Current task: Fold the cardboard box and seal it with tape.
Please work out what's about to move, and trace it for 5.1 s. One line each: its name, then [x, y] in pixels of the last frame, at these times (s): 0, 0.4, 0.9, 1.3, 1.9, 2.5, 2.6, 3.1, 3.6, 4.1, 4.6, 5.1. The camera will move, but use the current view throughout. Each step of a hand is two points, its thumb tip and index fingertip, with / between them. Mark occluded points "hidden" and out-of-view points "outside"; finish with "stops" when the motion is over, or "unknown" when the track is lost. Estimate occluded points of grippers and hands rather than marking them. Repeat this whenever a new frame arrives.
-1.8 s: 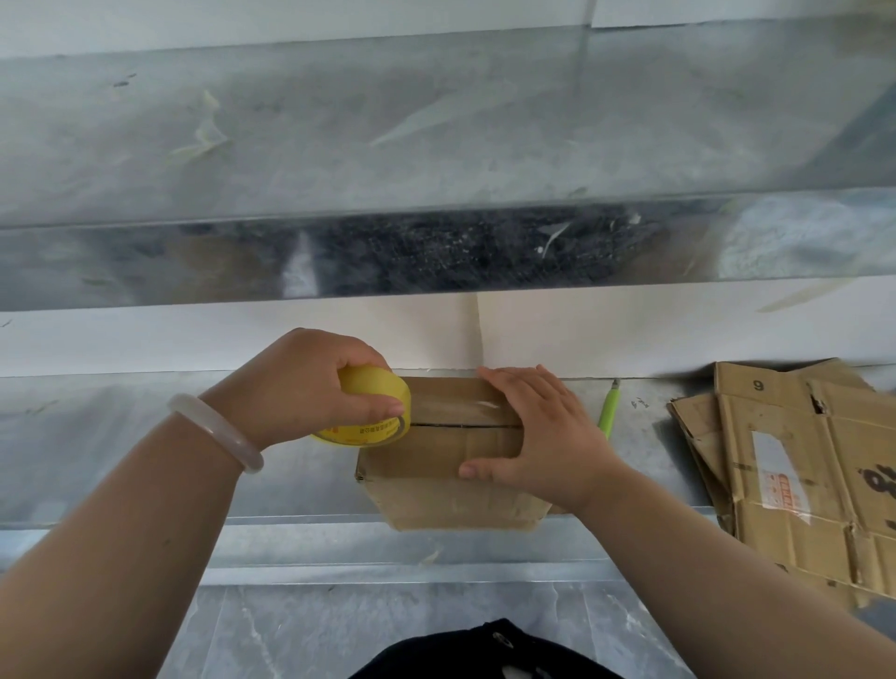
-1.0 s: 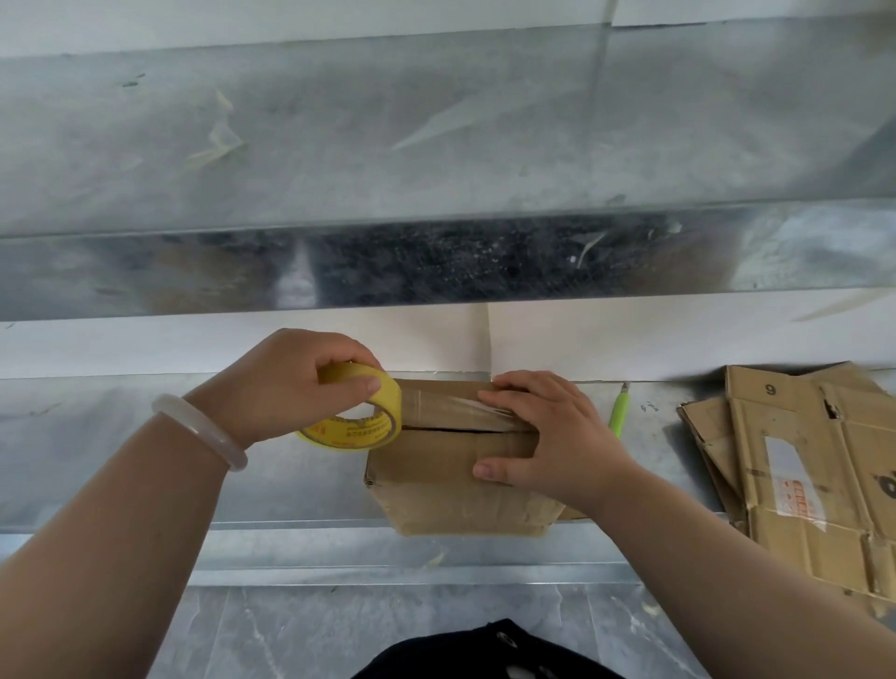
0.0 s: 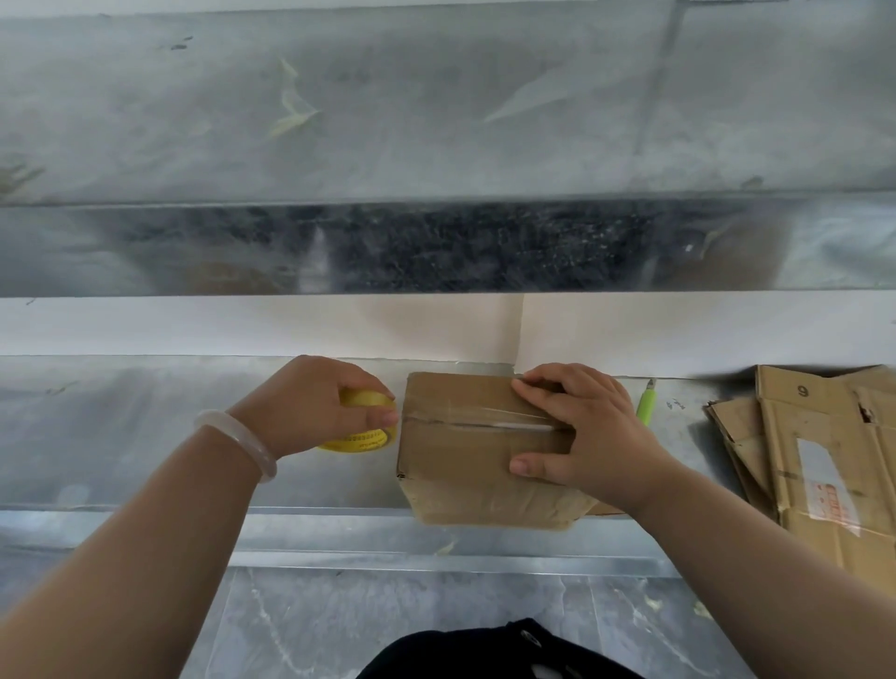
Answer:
small brown cardboard box: [493, 448] [490, 447] [489, 446] [490, 447] [490, 449] [488, 449] [489, 450] [490, 451] [477, 457] stops
yellow tape roll: [358, 421] [361, 438] [362, 444] [364, 445] [361, 444] [351, 449] [352, 452] [350, 458] [371, 458] [362, 467] [341, 461] [386, 474]
green utility knife: [645, 405] [645, 405] [645, 405] [645, 405] [645, 405] [645, 405] [645, 405] [645, 405] [645, 405] [637, 422] [541, 423] [432, 442]
left hand: [398, 414]/[398, 399] [404, 405]/[400, 412] [412, 414]/[401, 419] [414, 411]/[402, 420] [392, 433]/[398, 401] [388, 451]/[390, 423] [390, 454]/[393, 423] [378, 441]/[384, 422] [390, 438]/[398, 442] [376, 449]/[389, 451] [366, 440]/[370, 426] [411, 445]/[418, 439]
right hand: [513, 463]/[506, 376] [512, 459]/[508, 378] [512, 447]/[508, 414] [491, 468]/[521, 397] [450, 477]/[491, 406] [452, 477]/[491, 402] [452, 477]/[491, 402] [452, 476]/[492, 398] [537, 418]/[544, 366] [633, 450]/[648, 427] [554, 474]/[545, 449] [442, 480]/[428, 442]

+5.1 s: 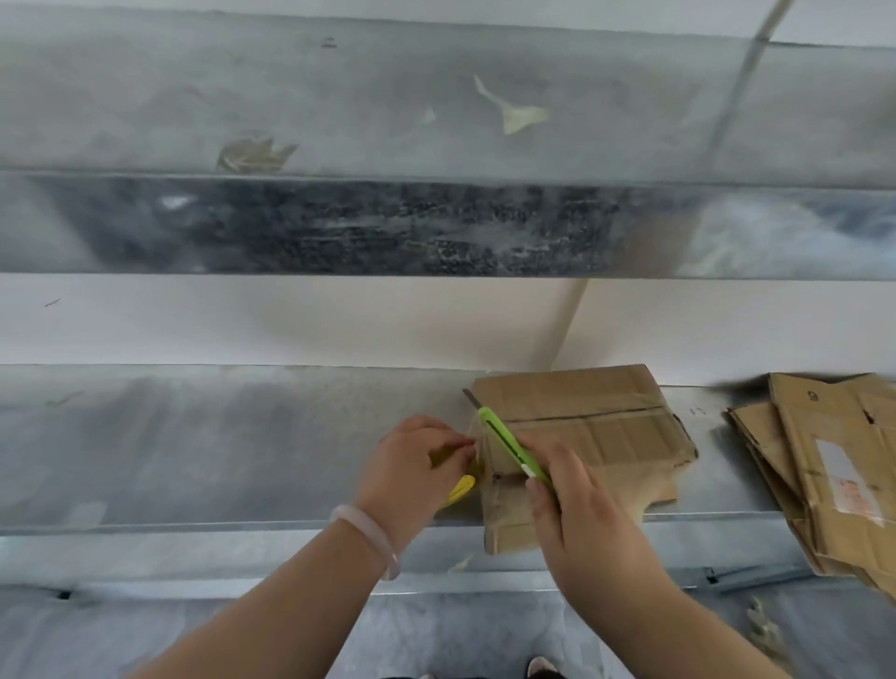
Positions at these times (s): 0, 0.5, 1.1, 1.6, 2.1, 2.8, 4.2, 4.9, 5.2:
small brown cardboard box: [577, 448] [577, 448] [577, 448] [577, 448] [577, 448] [577, 448] [628, 461] [614, 460] [597, 456]
yellow tape roll: [448, 479] [446, 476] [442, 479] [442, 478] [444, 492] [384, 451] [388, 468] stops
green utility knife: [510, 442] [506, 470] [472, 461] [471, 458] [469, 455] [536, 452] [735, 474] stops
left hand: [473, 449]/[479, 443] [466, 452]/[471, 451] [465, 453]/[465, 455] [461, 446]/[461, 450] [459, 449]/[460, 455] [423, 473]/[420, 481] [573, 398]/[486, 399] [524, 411]/[501, 383] [490, 419]/[488, 396]
right hand: [526, 479]/[507, 442] [529, 501]/[502, 439] [520, 545]/[482, 445] [514, 541]/[479, 440] [510, 528]/[478, 432] [546, 488]/[525, 431] [619, 397]/[660, 393] [661, 390]/[629, 400] [708, 433]/[689, 437]

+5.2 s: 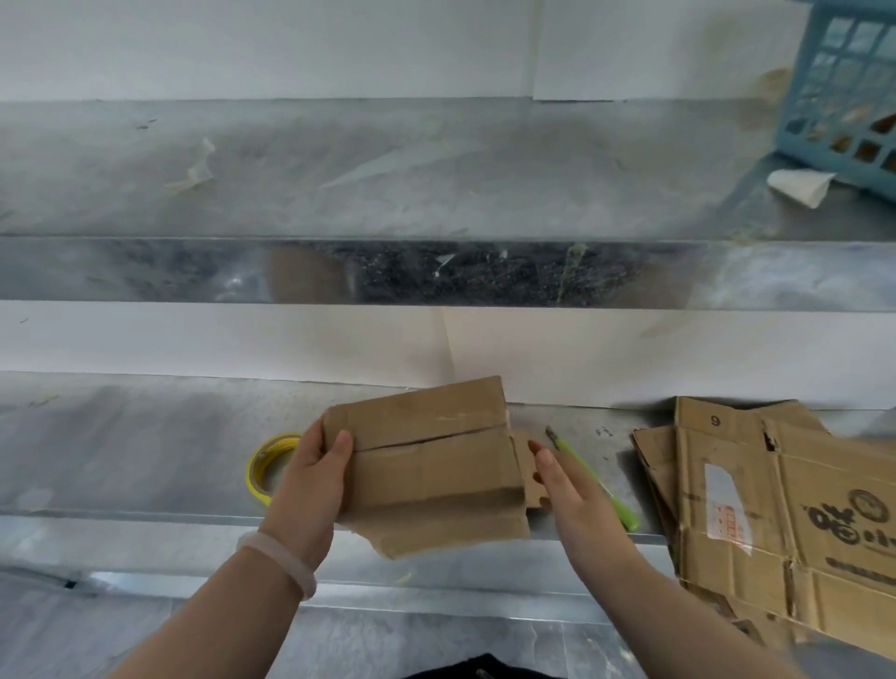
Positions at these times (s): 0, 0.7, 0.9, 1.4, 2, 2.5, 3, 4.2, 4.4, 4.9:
small brown cardboard box: [427, 465] [428, 517] [432, 502] [430, 433] [416, 431] [400, 430] stops
yellow tape roll: [280, 470] [280, 470] [280, 470] [280, 470] [280, 470] [280, 470] [260, 434] [238, 445] [240, 453] [261, 456]
left hand: [349, 428]/[352, 408] [427, 492]/[409, 425] [410, 499]/[391, 422] [401, 500]/[370, 417] [380, 493]/[359, 416] [281, 532]/[282, 487] [231, 467]/[247, 448] [223, 462]/[264, 432] [223, 473]/[241, 459] [250, 468]/[264, 456]
right hand: [538, 448]/[519, 451] [470, 448]/[475, 389] [473, 469]/[503, 394] [449, 495]/[455, 414] [397, 467]/[412, 384] [382, 480]/[396, 393] [276, 454]/[310, 399] [314, 417]/[332, 417] [340, 429]/[356, 427] [404, 451]/[422, 453]

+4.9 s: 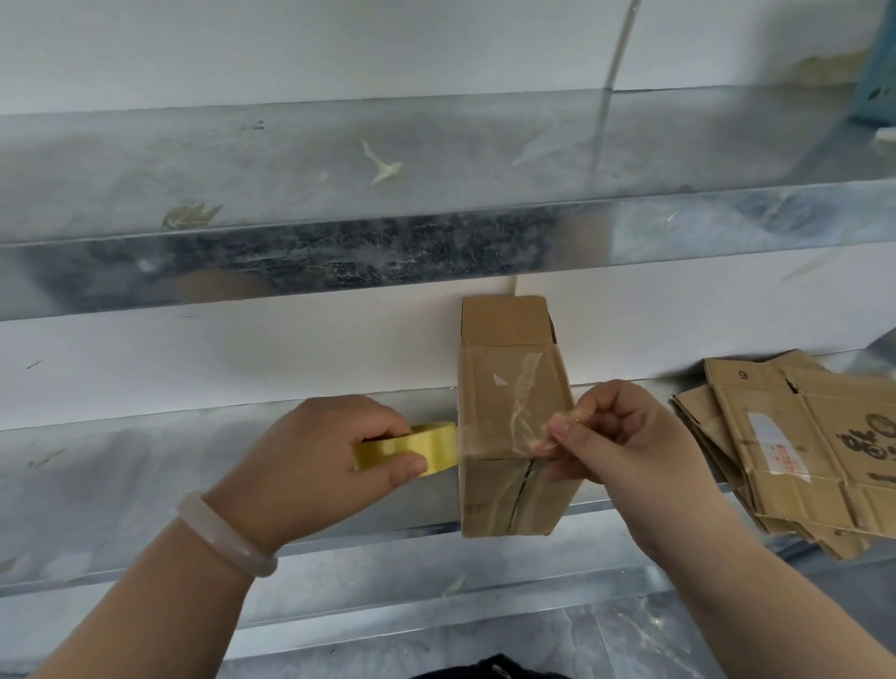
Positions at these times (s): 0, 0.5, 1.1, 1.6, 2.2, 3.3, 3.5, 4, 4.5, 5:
yellow tape roll: [409, 451] [404, 455] [416, 457] [422, 457] [427, 460] [411, 459] [401, 469] [411, 470] [431, 474] [428, 484]
green utility knife: [681, 461] [681, 461] [681, 461] [681, 461] [681, 461] [681, 461] [681, 461] [681, 461] [681, 461] [636, 417]
left hand: [424, 458]/[410, 451] [445, 457]/[394, 457] [466, 458]/[409, 462] [463, 457]/[412, 462] [464, 458]/[422, 462] [462, 479]/[441, 437] [448, 483]/[429, 442] [440, 478]/[442, 430] [453, 460]/[455, 454] [438, 467]/[447, 458]
right hand: [552, 422]/[572, 421] [616, 443]/[624, 441] [595, 448]/[604, 454] [641, 447]/[620, 419] [562, 454]/[550, 427] [490, 454]/[478, 428] [491, 456]/[477, 429] [495, 452]/[482, 425] [644, 409]/[644, 383] [652, 446]/[637, 433]

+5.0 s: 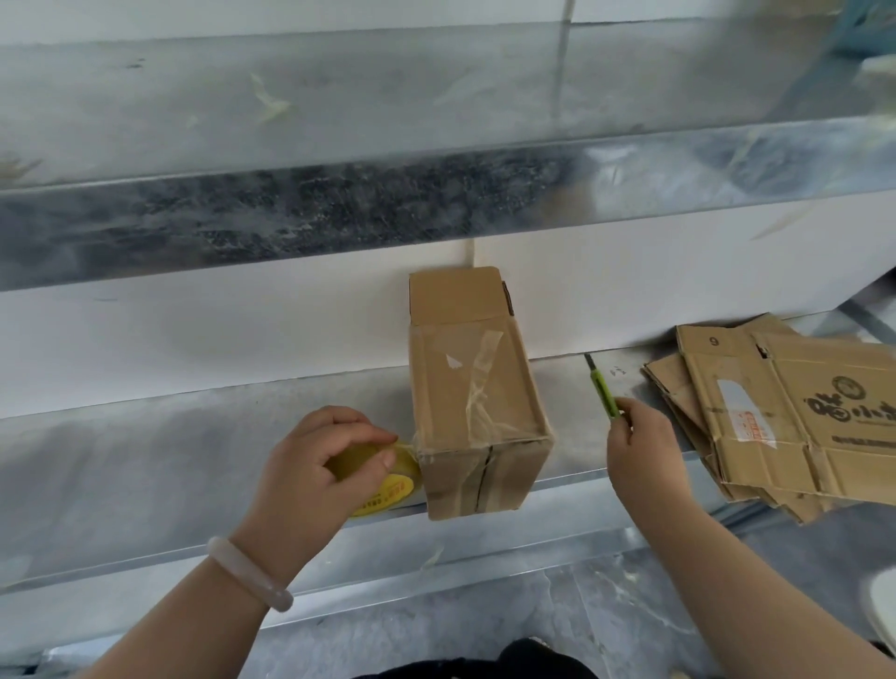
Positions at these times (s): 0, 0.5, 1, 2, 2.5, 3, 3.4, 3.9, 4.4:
yellow tape roll: [375, 476] [354, 480] [355, 484] [289, 445] [298, 465] stops
green utility knife: [605, 391] [373, 534] [365, 493] [599, 414] [579, 423] [603, 439] stops
left hand: [387, 456]/[399, 445] [377, 453]/[376, 458] [378, 450]/[382, 459] [313, 458]/[313, 459] [336, 489]/[339, 459] [485, 434]/[417, 361] [451, 416]/[407, 367] [432, 420]/[420, 370] [424, 404]/[416, 362]
right hand: [621, 420]/[606, 406] [453, 523]/[400, 447] [446, 535]/[392, 436] [622, 446]/[608, 399] [589, 432]/[587, 387] [496, 432]/[533, 375] [533, 412]/[528, 374] [548, 416]/[529, 375] [543, 413]/[529, 377]

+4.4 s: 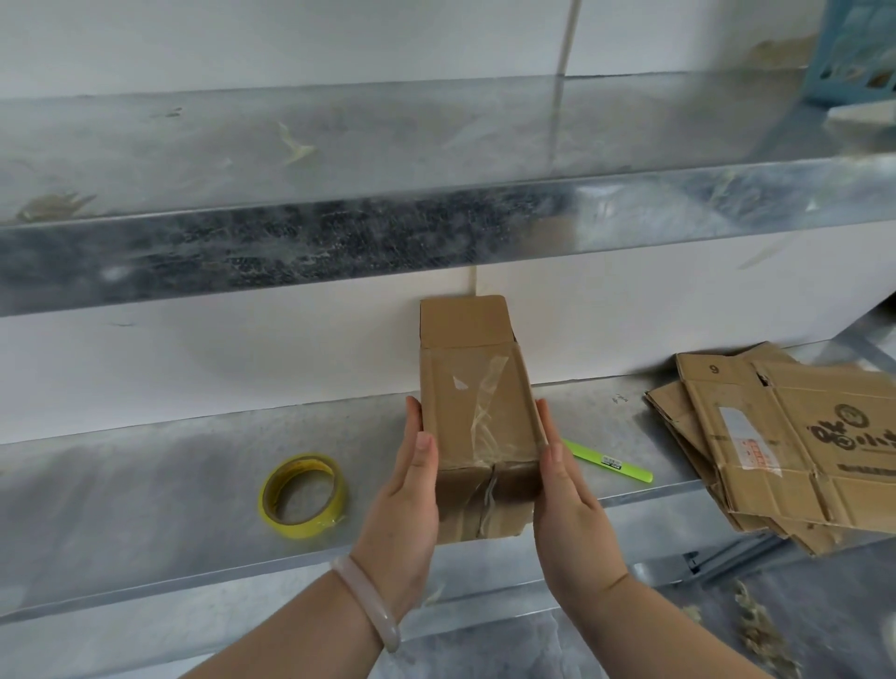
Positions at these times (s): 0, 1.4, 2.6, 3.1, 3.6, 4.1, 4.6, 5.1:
small brown cardboard box: [479, 417] [443, 428] [443, 434] [443, 434] [443, 434] [443, 434] [443, 434] [419, 429]
yellow tape roll: [302, 497] [290, 499] [285, 445] [274, 444] [262, 469] [257, 494] [304, 480] [305, 463]
left hand: [428, 427]/[420, 386] [307, 538]/[308, 505] [309, 431]/[324, 419] [332, 438]/[330, 429] [321, 449]/[306, 464] [303, 480]/[277, 494] [359, 484]/[301, 484] [351, 468]/[295, 478]
right hand: [545, 436]/[531, 401] [426, 482]/[421, 418] [353, 407]/[348, 415] [338, 433]/[362, 398] [367, 425]/[379, 402] [444, 421]/[461, 401] [528, 435]/[544, 424] [564, 451]/[568, 445]

